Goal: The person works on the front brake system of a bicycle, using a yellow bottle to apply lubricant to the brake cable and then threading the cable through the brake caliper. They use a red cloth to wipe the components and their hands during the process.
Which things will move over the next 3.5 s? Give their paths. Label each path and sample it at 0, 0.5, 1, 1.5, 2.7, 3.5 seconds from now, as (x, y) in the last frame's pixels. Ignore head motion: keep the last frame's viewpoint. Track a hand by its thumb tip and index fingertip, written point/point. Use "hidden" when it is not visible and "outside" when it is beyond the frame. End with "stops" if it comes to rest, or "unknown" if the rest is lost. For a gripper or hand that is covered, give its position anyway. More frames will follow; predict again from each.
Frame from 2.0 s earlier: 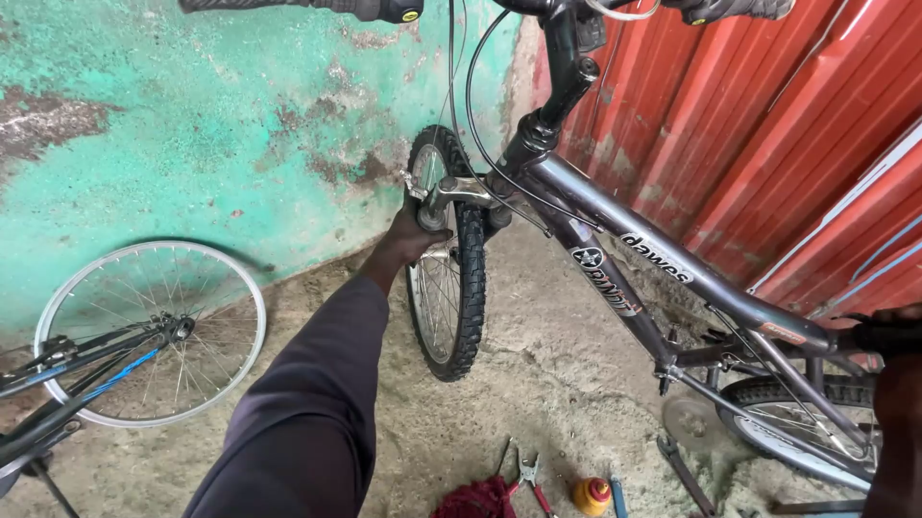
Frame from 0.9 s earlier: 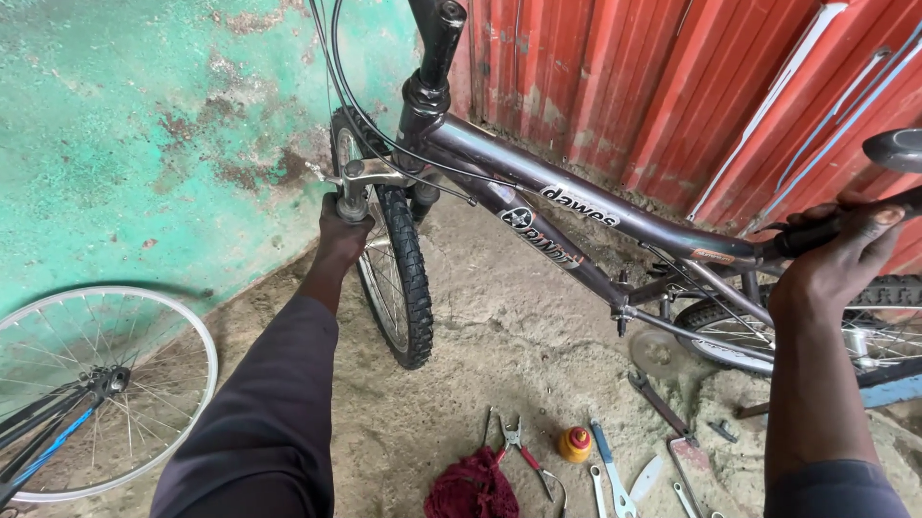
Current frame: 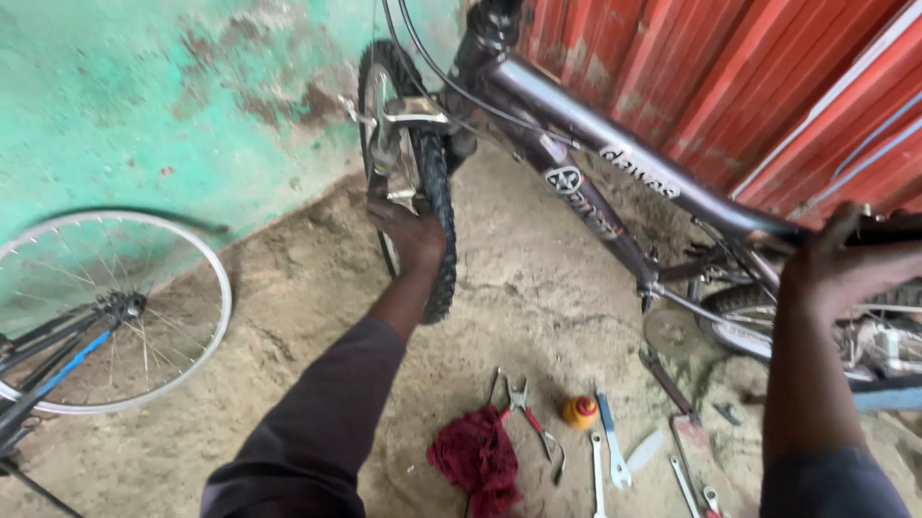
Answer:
left hand: (414, 196)/(373, 191) (587, 204)/(547, 168) (566, 189)/(535, 173) (561, 188)/(538, 180) (565, 188)/(554, 194) (523, 185)/(515, 176)
right hand: (858, 209)/(900, 225) (713, 218)/(797, 188) (648, 220)/(720, 179) (635, 225)/(721, 186) (631, 228)/(720, 185) (759, 218)/(755, 210)

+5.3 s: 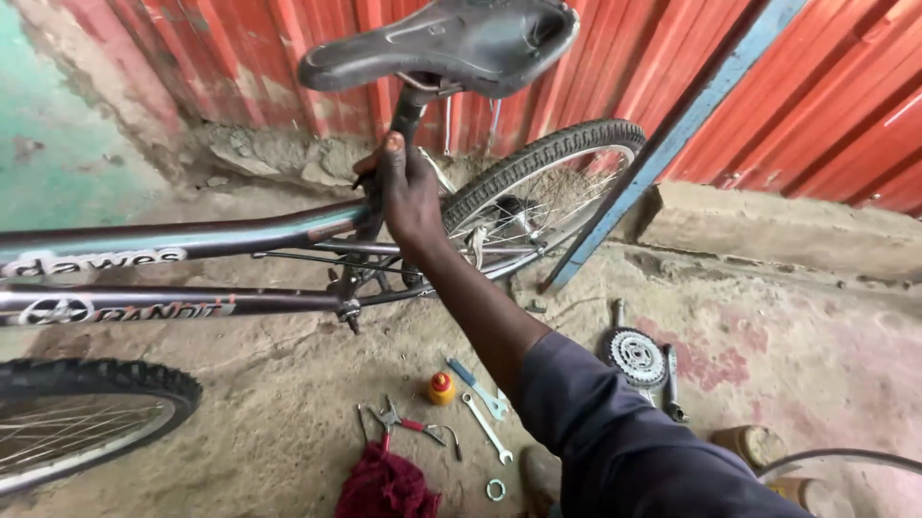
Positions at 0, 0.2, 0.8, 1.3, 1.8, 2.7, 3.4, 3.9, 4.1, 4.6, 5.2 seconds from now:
dark grey Dawes bicycle: (158, 295) (140, 301) (133, 345) (105, 363) (115, 349) (122, 352) (132, 358) (214, 289) (263, 291) (329, 261) (334, 256)
right hand: (393, 139)/(354, 171) (384, 144)/(349, 172) (372, 193)/(369, 207) (375, 201)/(366, 206) (492, 271)/(495, 261) (478, 306)/(489, 293) (397, 187)/(393, 200) (447, 143)/(444, 136) (487, 134)/(486, 127) (543, 128)/(517, 125) (541, 150)/(525, 144)

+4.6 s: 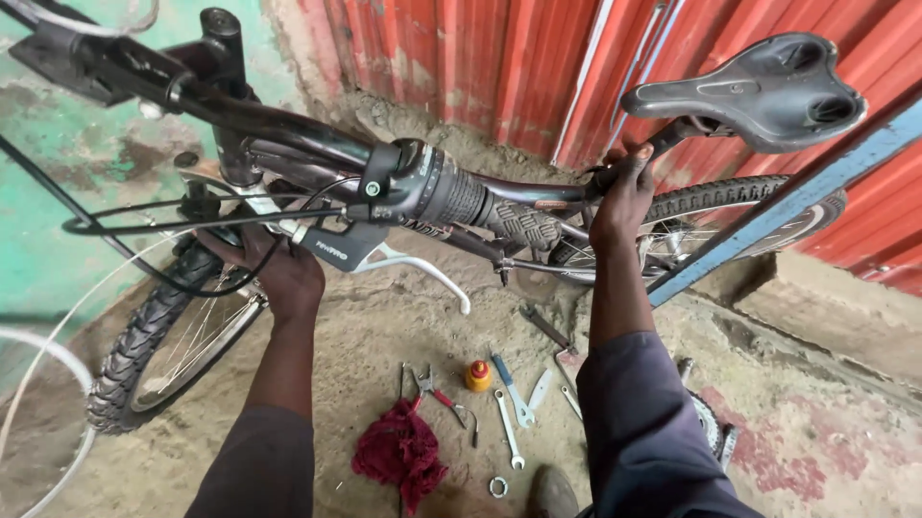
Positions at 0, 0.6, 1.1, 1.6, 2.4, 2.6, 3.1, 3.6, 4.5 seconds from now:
dark grey Dawes bicycle: (425, 216) (429, 213) (421, 192) (430, 220) (402, 222) stops
red cloth: (399, 450) (399, 450) (399, 450) (399, 450) (399, 450) (399, 450) (399, 450) (381, 448) (382, 386)
thin steel brake cable: (72, 302) (72, 302) (72, 302) (72, 302) (72, 302) (72, 302) (189, 338) hidden hidden
left hand: (289, 229)/(276, 214) (314, 233)/(308, 223) (309, 231)/(306, 231) (299, 221)/(275, 217) (68, 354)/(68, 361) outside (213, 362)/(223, 368) (212, 344)/(214, 319) (215, 336)/(230, 334)
right hand: (649, 145)/(626, 137) (642, 166)/(629, 158) (636, 153)/(616, 153) (604, 176)/(599, 194) (343, 383)/(341, 376) (358, 419)/(349, 409) (416, 394)/(419, 393) (398, 453)/(400, 461) (386, 474)/(385, 471)

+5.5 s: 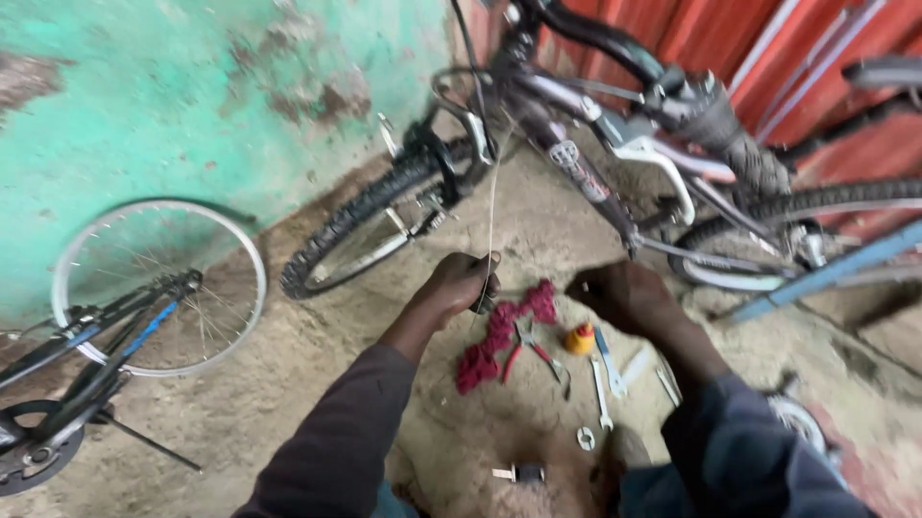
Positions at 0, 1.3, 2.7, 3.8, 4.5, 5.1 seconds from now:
yellow lubricant bottle with red cap: (579, 340) hidden (569, 319) (530, 243) (518, 258) (536, 241)
black cable housing: (526, 294) (465, 248) (425, 254) (456, 282) (464, 288) (478, 249)
thin steel brake cable: (493, 201) hidden (500, 181) stops
left hand: (486, 250)/(490, 288) (373, 207)/(386, 201) (421, 179)/(438, 175) (519, 237)/(514, 220) (441, 194)/(467, 178) (411, 198)/(465, 187)
right hand: (567, 291)/(568, 286) (564, 270)/(565, 262) (553, 326)/(581, 318) (511, 268)/(542, 221) (502, 277)/(499, 260) (521, 247)/(508, 247)

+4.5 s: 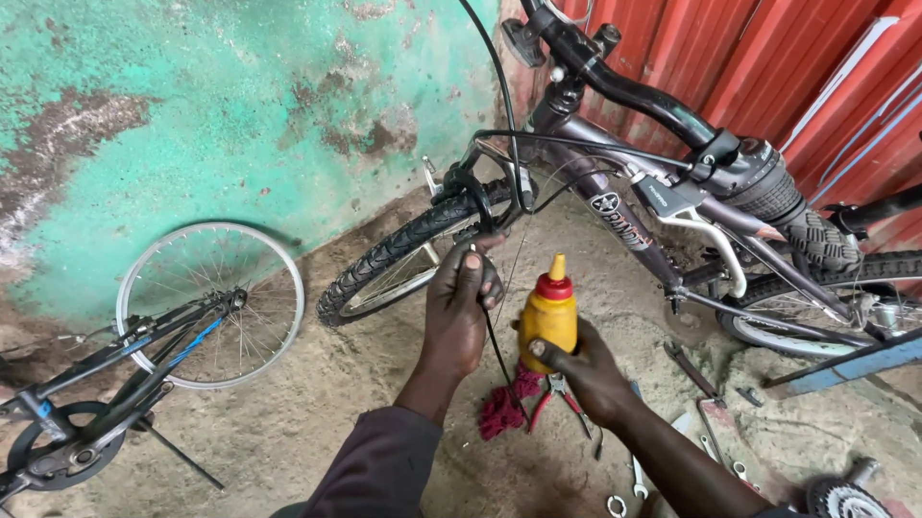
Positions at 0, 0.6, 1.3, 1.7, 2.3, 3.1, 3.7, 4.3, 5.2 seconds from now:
yellow lubricant bottle with red cap: (549, 322) (569, 308) (620, 321) (591, 289) (579, 253) (641, 229) (704, 218) stops
black cable housing: (493, 340) (514, 300) (583, 290) (532, 382) (544, 362) (619, 397) (646, 404) (648, 389) (650, 390)
left hand: (473, 255)/(500, 240) (443, 257)/(499, 247) (531, 364)/(539, 371) (461, 298)/(466, 304) (492, 240)/(495, 235) (568, 250)/(580, 249) (626, 291)/(647, 292) (638, 287)/(660, 289) (635, 283)/(655, 284)
right hand: (530, 342)/(530, 320) (553, 314)/(539, 309) (645, 331)/(567, 323) (575, 301)/(576, 293) (595, 272)/(583, 250) (677, 216)/(647, 220) (731, 186)/(709, 183) (729, 187)/(709, 189) (732, 183)/(713, 192)

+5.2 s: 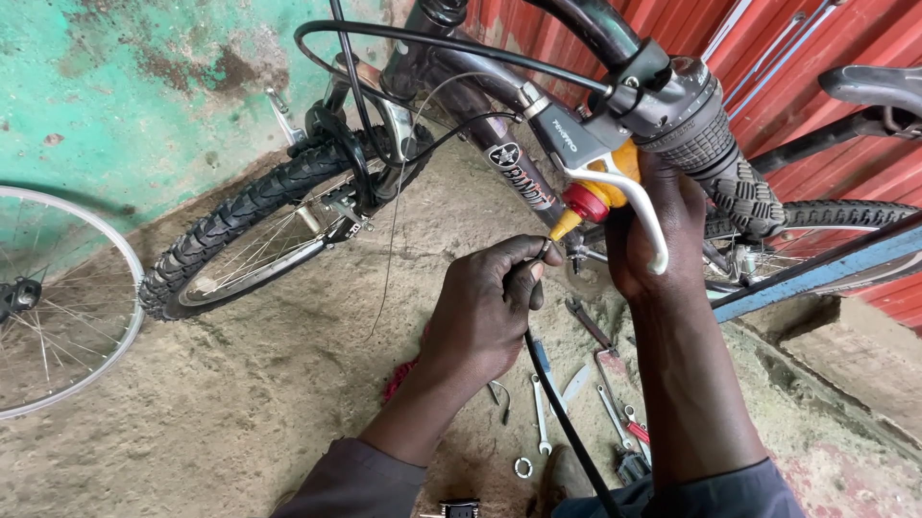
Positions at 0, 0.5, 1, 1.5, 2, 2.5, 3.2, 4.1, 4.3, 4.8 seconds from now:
yellow lubricant bottle with red cap: (605, 181) (604, 180) (601, 182) (602, 182) (603, 183) (605, 181) (603, 182) (517, 363) (514, 372) (513, 362)
black cable housing: (552, 397) (554, 398) (551, 400) (554, 405) (555, 405) (554, 403) (553, 405) (311, 329) (306, 315) (276, 330)
left hand: (534, 262)/(556, 262) (534, 263)/(559, 265) (534, 264)/(560, 264) (533, 267)/(563, 261) (536, 264)/(561, 264) (536, 264)/(559, 263) (536, 264)/(560, 262) (273, 229)/(294, 216) (303, 236)/(318, 226) (279, 223)/(291, 212)
right hand: (645, 131)/(621, 144) (646, 116)/(619, 129) (649, 126)/(621, 137) (645, 143)/(624, 149) (650, 123)/(623, 129) (652, 121)/(625, 129) (652, 122)/(626, 130) (513, 342)/(515, 348) (524, 351)/(507, 366) (496, 400)/(496, 393)

